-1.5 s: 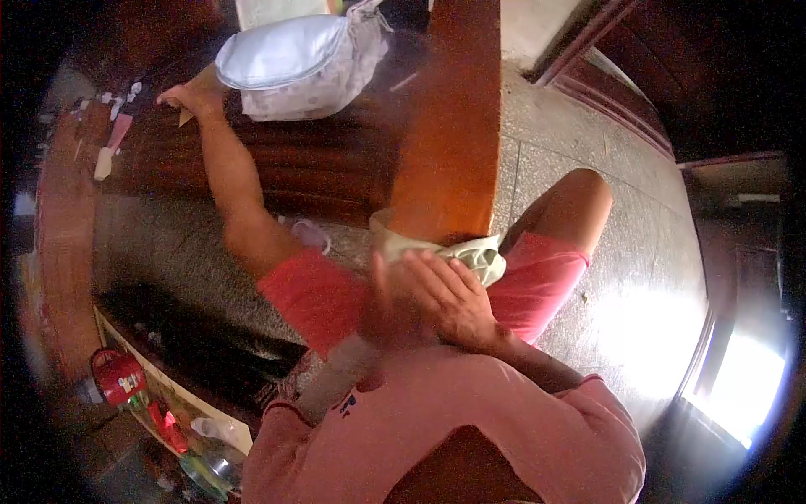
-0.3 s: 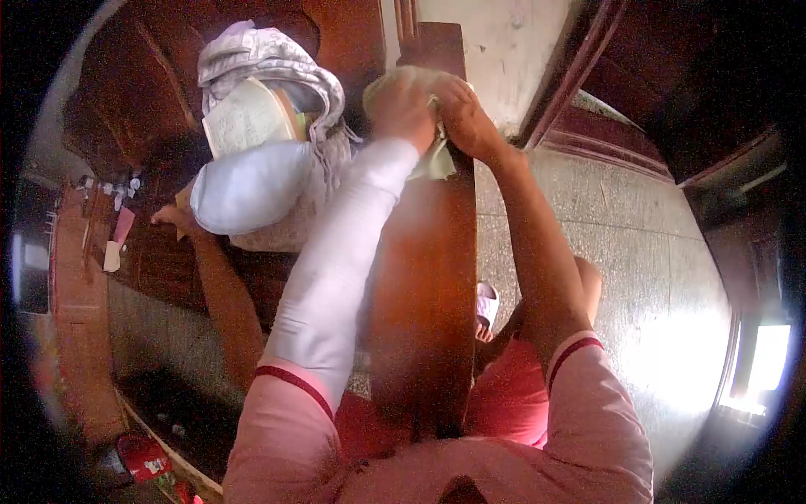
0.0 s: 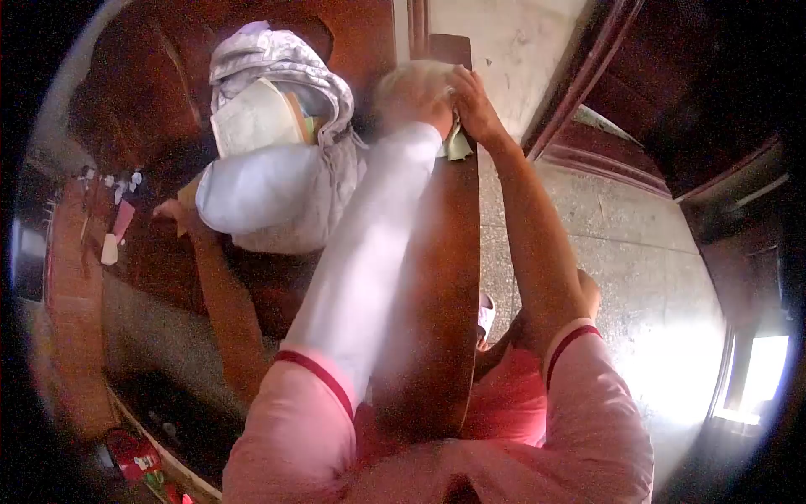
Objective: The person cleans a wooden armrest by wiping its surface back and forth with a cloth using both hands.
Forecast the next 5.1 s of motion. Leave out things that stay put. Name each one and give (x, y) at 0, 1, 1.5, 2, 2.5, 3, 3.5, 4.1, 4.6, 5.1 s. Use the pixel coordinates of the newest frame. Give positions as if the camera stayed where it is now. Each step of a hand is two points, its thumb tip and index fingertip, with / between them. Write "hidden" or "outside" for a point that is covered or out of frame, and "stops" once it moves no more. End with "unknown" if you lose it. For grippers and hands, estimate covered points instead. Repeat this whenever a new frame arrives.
pale green cloth: (426, 98) (414, 401) (422, 318) (433, 131) (442, 116) (418, 360) (410, 409) (423, 257) (429, 112) (435, 155)
left hand: (441, 100)/(435, 72) (423, 444)/(408, 413) (409, 302)/(423, 255) (425, 122)/(428, 91) (414, 108)/(410, 76) (380, 355)/(371, 326) (402, 434)/(366, 400) (413, 227)/(407, 185) (432, 96)/(422, 72) (451, 154)/(442, 124)
right hand: (449, 97)/(445, 73) (438, 443)/(428, 419) (447, 309)/(439, 257) (440, 129)/(437, 100) (425, 116)/(422, 86) (400, 364)/(389, 324) (419, 445)/(396, 424) (438, 230)/(427, 204) (440, 103)/(438, 82) (467, 150)/(458, 128)

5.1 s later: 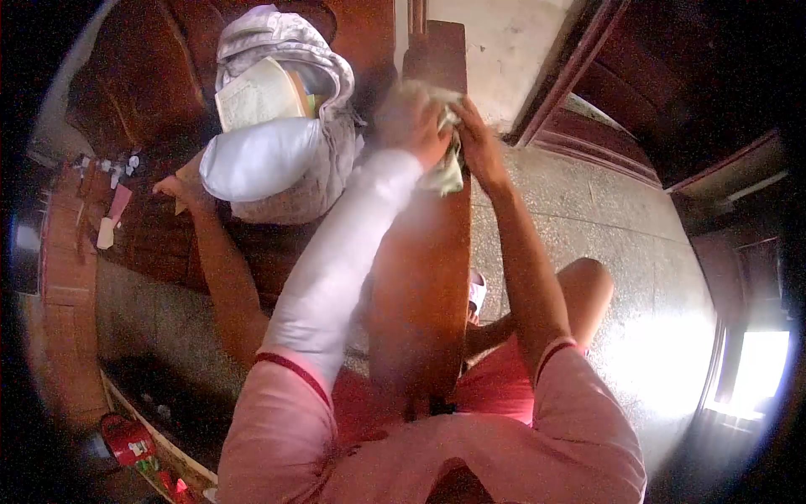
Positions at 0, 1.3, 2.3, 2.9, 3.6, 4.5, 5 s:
pale green cloth: (431, 129) (425, 287) (435, 93) (413, 327) (418, 314) (435, 79) (430, 117)
left hand: (446, 127)/(438, 101) (410, 272)/(424, 227) (419, 77)/(415, 51) (389, 345)/(377, 311) (417, 319)/(415, 273) (425, 72)/(421, 49) (387, 114)/(382, 94)
right hand: (460, 124)/(452, 104) (440, 275)/(441, 229) (424, 86)/(434, 62) (410, 350)/(399, 303) (440, 323)/(435, 280) (439, 77)/(442, 55) (414, 128)/(412, 106)

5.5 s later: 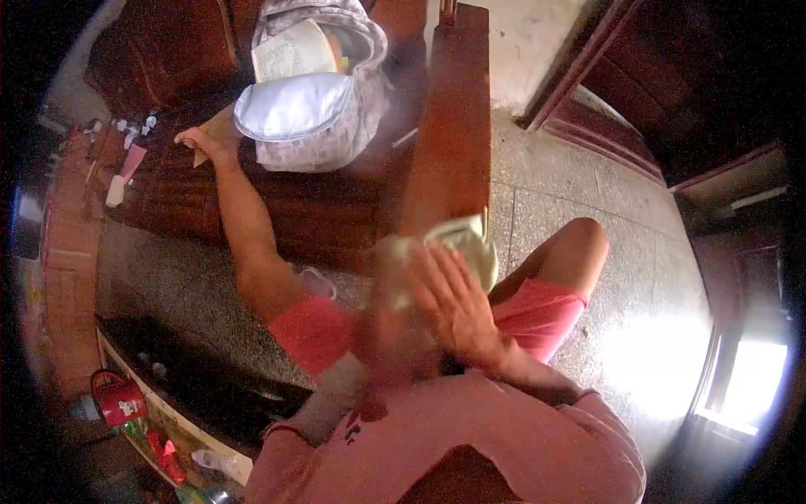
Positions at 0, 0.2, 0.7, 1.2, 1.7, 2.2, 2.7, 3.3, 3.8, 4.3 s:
pale green cloth: (435, 262) (438, 289) (445, 234) (457, 92) (456, 49) (460, 144) (426, 299) (437, 221) (450, 90) (459, 56)
left hand: (412, 308)/(399, 275) (393, 323)/(391, 295) (439, 231)/(449, 184) (456, 82)/(459, 54) (473, 46)/(462, 24) (469, 145)/(471, 110) (431, 332)/(424, 305) (423, 224)/(434, 173) (443, 88)/(445, 54) (443, 45)/(438, 25)
right hand: (425, 303)/(411, 266) (427, 343)/(411, 311) (461, 246)/(459, 213) (473, 89)/(473, 63) (474, 50)/(474, 41) (487, 153)/(485, 135) (475, 321)/(469, 297) (476, 217)/(466, 182) (456, 100)/(453, 71) (452, 56)/(448, 41)

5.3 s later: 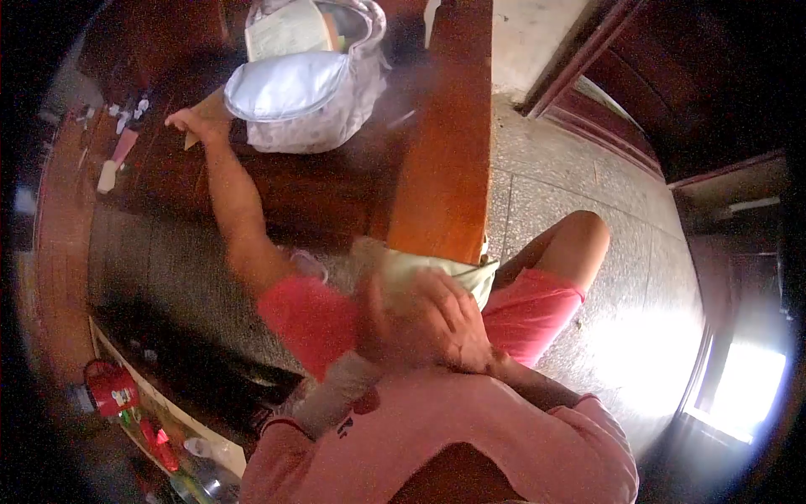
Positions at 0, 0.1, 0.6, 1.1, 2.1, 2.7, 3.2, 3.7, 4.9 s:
pale green cloth: (422, 277) (419, 261) (451, 145) (459, 40) (436, 237) (426, 227) (448, 87) (460, 34) (414, 274)
left hand: (407, 309)/(396, 276) (409, 290)/(399, 253) (449, 127)/(462, 93) (461, 31)/(460, 15) (442, 282)/(440, 227) (413, 246)/(412, 195) (428, 77)/(434, 53) (443, 20)/(435, 9) (409, 292)/(386, 255)
right hand: (427, 325)/(415, 288) (430, 311)/(420, 269) (467, 153)/(469, 113) (470, 45)/(469, 23) (456, 299)/(470, 258) (444, 260)/(445, 212) (454, 81)/(456, 55) (455, 27)/(456, 13) (433, 307)/(418, 267)

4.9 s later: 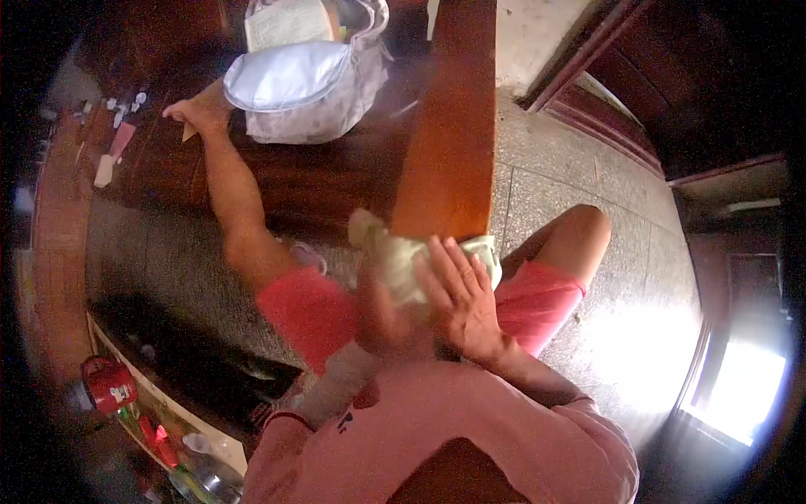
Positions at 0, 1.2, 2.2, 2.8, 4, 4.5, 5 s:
pale green cloth: (418, 265) (453, 27) (439, 272) (433, 211) (465, 31) (456, 173) (417, 282)
left hand: (413, 283)/(390, 245) (454, 19)/outside (408, 303)/(405, 279) (386, 229)/(404, 206) (443, 13)/(447, 2) (460, 167)/(468, 127) (420, 323)/(414, 292)
right hand: (437, 299)/(421, 258) (469, 22)/(472, 7) (430, 319)/(408, 292) (418, 226)/(398, 190) (461, 24)/(468, 1) (478, 182)/(490, 132) (448, 305)/(479, 265)

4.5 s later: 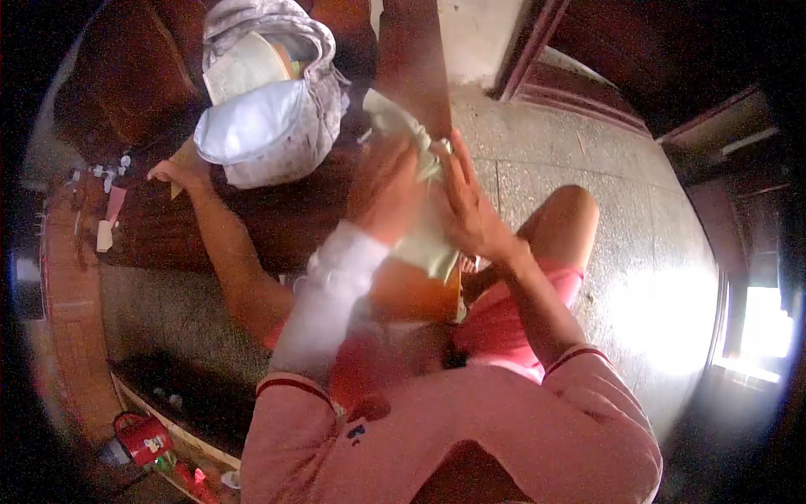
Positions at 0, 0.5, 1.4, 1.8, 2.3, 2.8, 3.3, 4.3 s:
pale green cloth: (416, 189) (402, 300) (410, 69) (408, 31) (413, 114) (413, 271) (408, 225) (408, 37)
left hand: (420, 182)/(418, 140) (414, 338)/(403, 310) (419, 62)/(411, 41) (416, 24)/(405, 7) (423, 108)/(417, 79) (413, 307)/(406, 270) (383, 245)/(381, 198) (390, 26)/(384, 8)
right hand: (441, 193)/(441, 140) (434, 318)/(462, 272) (422, 63)/(426, 39) (415, 25)/(423, 3) (429, 105)/(435, 71) (441, 315)/(453, 278) (426, 250)/(414, 203) (404, 28)/(407, 5)

